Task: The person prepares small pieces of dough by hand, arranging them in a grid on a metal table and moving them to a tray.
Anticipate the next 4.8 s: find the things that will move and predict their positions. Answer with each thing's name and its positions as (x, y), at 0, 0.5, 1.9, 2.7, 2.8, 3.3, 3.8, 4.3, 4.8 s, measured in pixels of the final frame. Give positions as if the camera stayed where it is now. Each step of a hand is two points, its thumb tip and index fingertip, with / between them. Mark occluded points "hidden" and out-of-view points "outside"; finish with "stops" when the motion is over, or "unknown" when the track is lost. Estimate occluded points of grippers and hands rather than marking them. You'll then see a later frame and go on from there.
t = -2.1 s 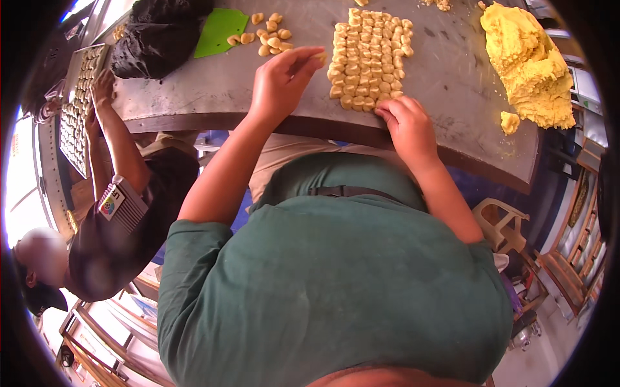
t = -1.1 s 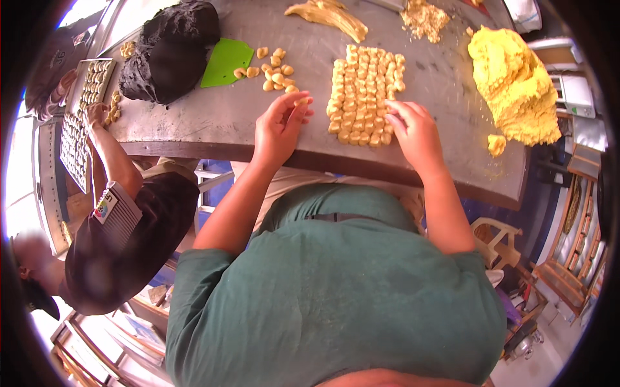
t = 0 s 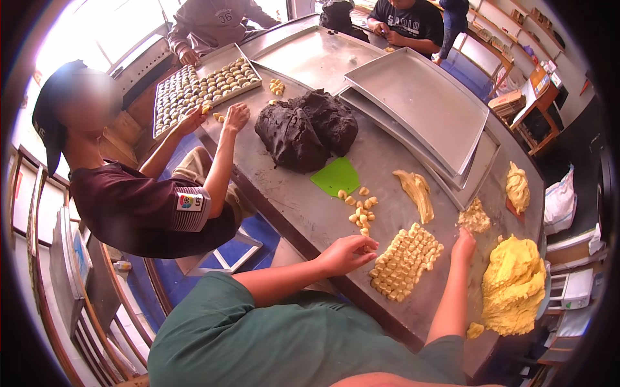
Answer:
pale lump of filling: hidden hidden (483, 235) (464, 239) (461, 242) (460, 259) (461, 273) (451, 270) (453, 272)
left hand: (372, 254)/(377, 245) (374, 252)/(378, 243) (271, 87)/(277, 81) (231, 104)/(231, 103) (227, 98)/(228, 97) (397, 223)/(403, 216) (410, 237)/(406, 232) (389, 222)/(390, 217) (365, 244)/(372, 240)
right hand: (466, 234)/(467, 224) (467, 241)/(468, 236) (484, 236)/(487, 225) (462, 242)/(465, 235) (459, 243)/(462, 237) (464, 251)/(464, 244) (458, 268)/(463, 265) (449, 260)/(452, 259) (457, 265)/(457, 261)

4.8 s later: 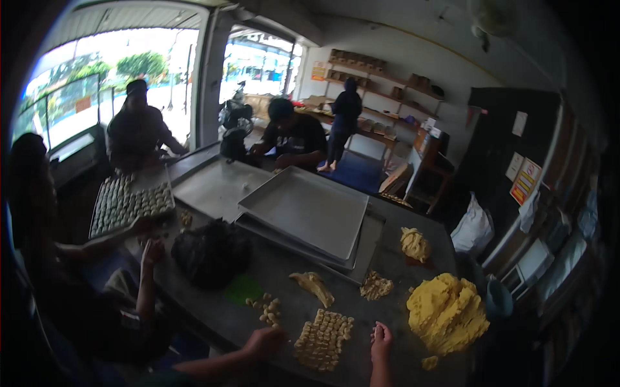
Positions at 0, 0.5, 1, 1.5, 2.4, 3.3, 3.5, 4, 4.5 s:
pale lump of filling: (377, 331) (373, 321) (344, 314) (357, 314) (356, 325) (350, 320) (349, 319) (344, 323) hidden
small dough piece: hidden hidden hidden (308, 321) (278, 324) (280, 331) (283, 330) (280, 333) (279, 308)
left hand: (283, 339)/(288, 334) (280, 332)/(284, 329) (282, 338)/(282, 330) (303, 322)/(305, 316) (276, 324)/(279, 315) (286, 332)/(287, 324) (283, 334)/(285, 327) (286, 336)/(288, 327) (280, 313)/(277, 289)
right hand: (377, 324)/(375, 322) (369, 320)/(371, 316) (344, 315)/(345, 313) (355, 311)/(356, 310) (356, 325)/(357, 324) (347, 317)/(350, 314) (345, 320)/(348, 318) (341, 324)/(345, 322) (348, 327)/(351, 323)

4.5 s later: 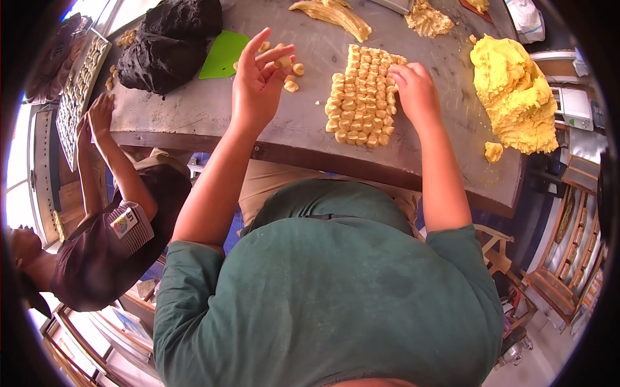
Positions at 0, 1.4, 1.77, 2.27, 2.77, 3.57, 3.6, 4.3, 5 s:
pale lump of filling: hidden (395, 80) (395, 83) (389, 86) (402, 91) (385, 95) (384, 95) (397, 101) hidden
small dough piece: (285, 62) hidden (299, 51) stops
small dough piece: hidden (336, 80) (308, 95) (302, 93) (311, 99) (316, 99) (315, 99) hidden hidden
left hand: (287, 71)/(270, 36) (341, 82)/(332, 70) (306, 97)/(306, 81) (300, 96)/(304, 88) (315, 105)/(313, 96) (317, 106)/(318, 96) (317, 106)/(318, 94) (315, 105)/(318, 93) (341, 90)/(334, 81)
right hand: (394, 76)/(397, 71) (394, 79)/(398, 77) (393, 85)/(395, 78) (387, 88)/(390, 79) (398, 93)/(401, 85) (384, 97)/(387, 90) (384, 98)/(387, 90) (392, 104)/(396, 95) (397, 110)/(400, 104)

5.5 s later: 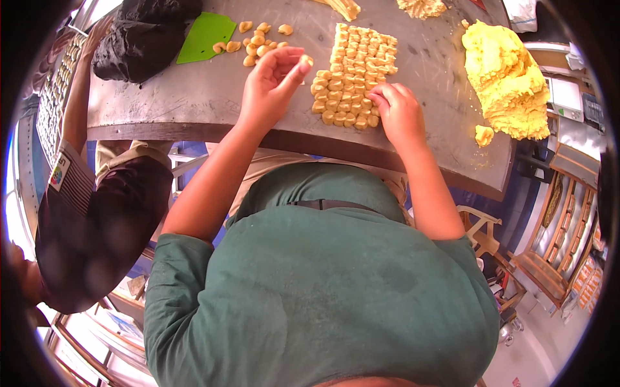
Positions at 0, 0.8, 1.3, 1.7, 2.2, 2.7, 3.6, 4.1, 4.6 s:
pale lump of filling: hidden (386, 111) (381, 123) (397, 121) (414, 28) hidden hidden hidden hidden
small dough piece: (306, 61) (303, 77) (302, 75) (296, 73) hidden hidden hidden hidden hidden
small dough piece: hidden hidden hidden hidden hidden (320, 86) (319, 83) (316, 83) (292, 56)
small dough piece: hidden hidden hidden hidden hidden (417, 44) (412, 52) (403, 47) (416, 50)
left hand: (307, 67)/(302, 54) (308, 79)/(310, 66) (303, 77)/(306, 68) (302, 81)/(304, 65) (327, 81)/(319, 72) (305, 91)/(309, 86) (315, 84)/(315, 69) (318, 92)/(319, 76) (296, 61)/(297, 47)
right hand: (373, 98)/(376, 91) (382, 112)/(387, 102) (378, 126)/(382, 121) (387, 119)/(390, 110) (407, 26)/(408, 22) (409, 46)/(410, 41) (421, 45)/(421, 41) (406, 47)/(406, 44) (411, 51)/(410, 46)

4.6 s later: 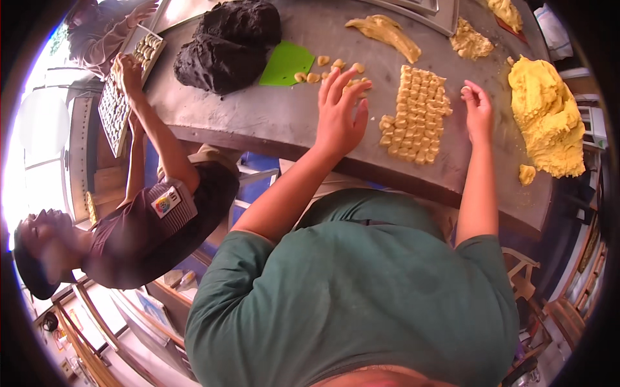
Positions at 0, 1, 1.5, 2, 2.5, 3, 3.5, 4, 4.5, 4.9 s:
small dough piece: (466, 91) (465, 91) (343, 42) stops
small dough piece: hidden hidden (449, 95) (460, 91) (465, 93) (462, 94) (347, 68) hidden hidden hidden
small dough piece: hidden hidden hidden hidden (445, 109) (445, 109) (445, 109) (455, 97) (456, 92) (460, 93)
left hand: (365, 99)/(367, 87) (384, 132)/(384, 117) (385, 126)/(386, 112) (379, 118)/(377, 102) (388, 139)/(385, 130) (375, 124)/(379, 114) (377, 124)/(382, 116) (388, 138)/(383, 126) (389, 141)/(384, 130) (380, 132)/(383, 118)
right hand: (463, 90)/(462, 85) (469, 90)/(468, 85) (452, 92)/(454, 91) (463, 89)/(460, 85) (464, 88)/(464, 79) (461, 87)/(460, 82) (453, 76)/(449, 65) (450, 101)/(453, 95) (451, 91)/(457, 77) (455, 91)/(455, 89)

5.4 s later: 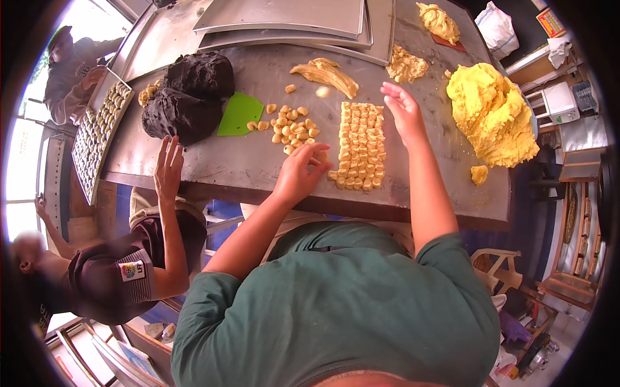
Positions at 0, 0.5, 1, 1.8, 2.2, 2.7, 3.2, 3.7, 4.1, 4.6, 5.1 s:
small dough piece: (323, 92) (287, 100) hidden hidden hidden hidden hidden hidden hidden hidden hidden
small dough piece: hidden (391, 101) (399, 111) (399, 105) hidden hidden hidden hidden hidden hidden hidden
small dough piece: (332, 174) (332, 174) (332, 174) (331, 164) (315, 157) (309, 160) (284, 150) stops
small dough piece: hidden hidden hidden hidden hidden (394, 105) (390, 104) (396, 111) (364, 93) hidden hidden
left hand: (324, 159)/(328, 150) (325, 159)/(326, 150) (328, 165)/(331, 153) (333, 176)/(335, 166) (314, 158)/(318, 149) (316, 161)/(319, 154) (342, 190)/(333, 183) (348, 190)/(336, 184) (331, 181)/(334, 173) (334, 178)/(335, 167) (336, 157)/(338, 150)
right hand: (386, 97)/(382, 86) (389, 104)/(388, 97) (398, 109)/(398, 102) (394, 101)/(394, 96) (372, 98)/(372, 96) (389, 101)/(392, 99) (386, 103)/(389, 94) (391, 106)/(392, 102) (361, 94)/(360, 90) (377, 91)/(379, 89) (387, 101)/(393, 90)

